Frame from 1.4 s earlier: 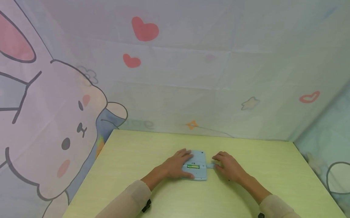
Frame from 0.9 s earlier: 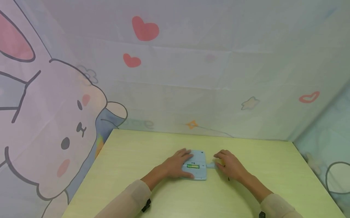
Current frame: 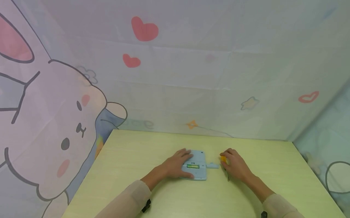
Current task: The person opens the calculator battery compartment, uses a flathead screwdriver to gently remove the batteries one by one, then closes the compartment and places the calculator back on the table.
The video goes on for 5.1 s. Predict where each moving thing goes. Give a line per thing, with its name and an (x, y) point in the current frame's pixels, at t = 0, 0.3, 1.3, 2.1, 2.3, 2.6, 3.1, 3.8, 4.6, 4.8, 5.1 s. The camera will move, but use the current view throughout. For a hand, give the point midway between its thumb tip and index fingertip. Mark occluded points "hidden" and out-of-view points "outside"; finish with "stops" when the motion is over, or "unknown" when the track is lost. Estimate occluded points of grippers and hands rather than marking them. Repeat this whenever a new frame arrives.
yellow-handled screwdriver: (225, 165) (225, 165) (226, 163) (225, 160) (222, 160) (221, 159) (220, 162) (220, 163) (218, 161) stops
right hand: (217, 156) (218, 157) (218, 156) (218, 154) (215, 154) (214, 153) (214, 155) (214, 157) (213, 155) (212, 152) (211, 152)

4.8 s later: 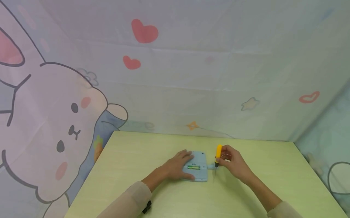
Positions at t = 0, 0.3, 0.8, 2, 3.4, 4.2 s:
yellow-handled screwdriver: (217, 160) (217, 159) (214, 158) (208, 157) stops
right hand: (213, 153) (212, 153) (209, 153) (204, 151) (202, 154) (202, 155)

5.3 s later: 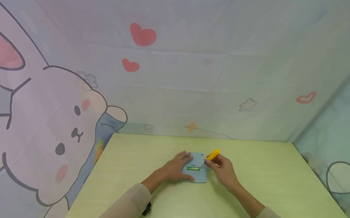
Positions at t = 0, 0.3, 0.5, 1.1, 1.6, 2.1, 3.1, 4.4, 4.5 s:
yellow-handled screwdriver: (209, 159) (210, 159) (210, 158) (213, 157) (215, 157) (217, 157) (219, 157) (225, 158) (226, 158)
right hand: (203, 156) (203, 156) (204, 156) (207, 155) (209, 154) (212, 154) (214, 155) (220, 155) (220, 155)

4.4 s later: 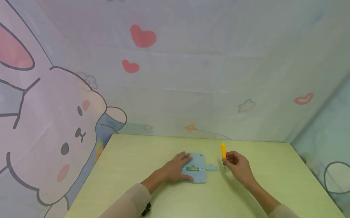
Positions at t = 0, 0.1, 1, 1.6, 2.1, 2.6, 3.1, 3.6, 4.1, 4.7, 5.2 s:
yellow-handled screwdriver: (224, 158) (225, 159) (225, 162) (226, 165) (227, 166) (226, 167) stops
right hand: (219, 155) (219, 156) (222, 158) (222, 159) (222, 160) (222, 161) (222, 163) (221, 164) stops

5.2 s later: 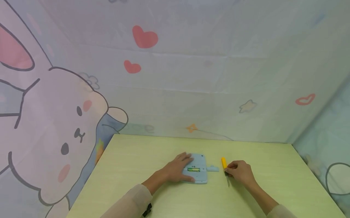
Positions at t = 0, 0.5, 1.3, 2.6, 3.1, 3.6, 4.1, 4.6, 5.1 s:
right hand: (222, 166) (223, 166) (219, 164) (213, 164) (211, 163) (208, 162) (204, 162) (200, 163) (197, 164)

